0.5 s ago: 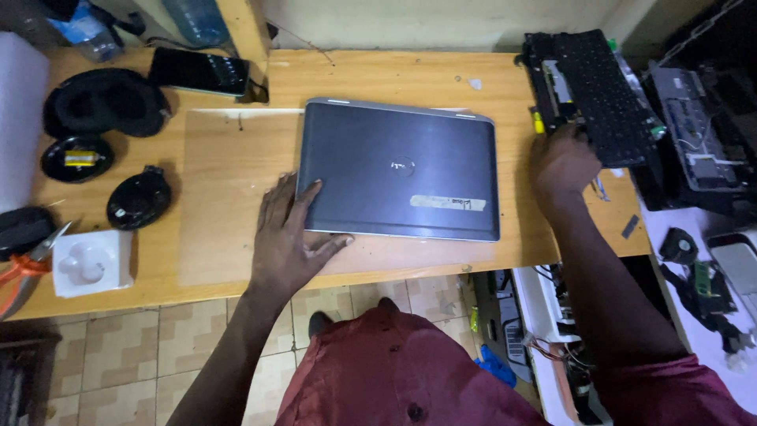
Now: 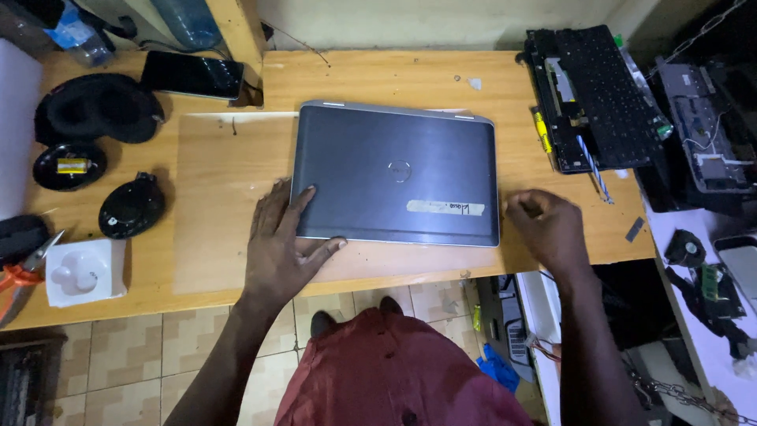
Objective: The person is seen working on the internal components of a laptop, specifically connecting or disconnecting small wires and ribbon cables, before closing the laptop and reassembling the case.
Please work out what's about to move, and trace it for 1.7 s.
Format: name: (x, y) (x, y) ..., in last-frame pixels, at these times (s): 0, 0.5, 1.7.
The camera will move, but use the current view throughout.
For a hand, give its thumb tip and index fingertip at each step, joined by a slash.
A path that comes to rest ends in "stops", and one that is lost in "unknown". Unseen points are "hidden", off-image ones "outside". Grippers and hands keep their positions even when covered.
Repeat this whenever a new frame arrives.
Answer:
tiny screw: hidden (506, 215) (537, 149)
right hand: (508, 202)/(511, 211) (506, 222)/(510, 219) (538, 146)/(534, 141)

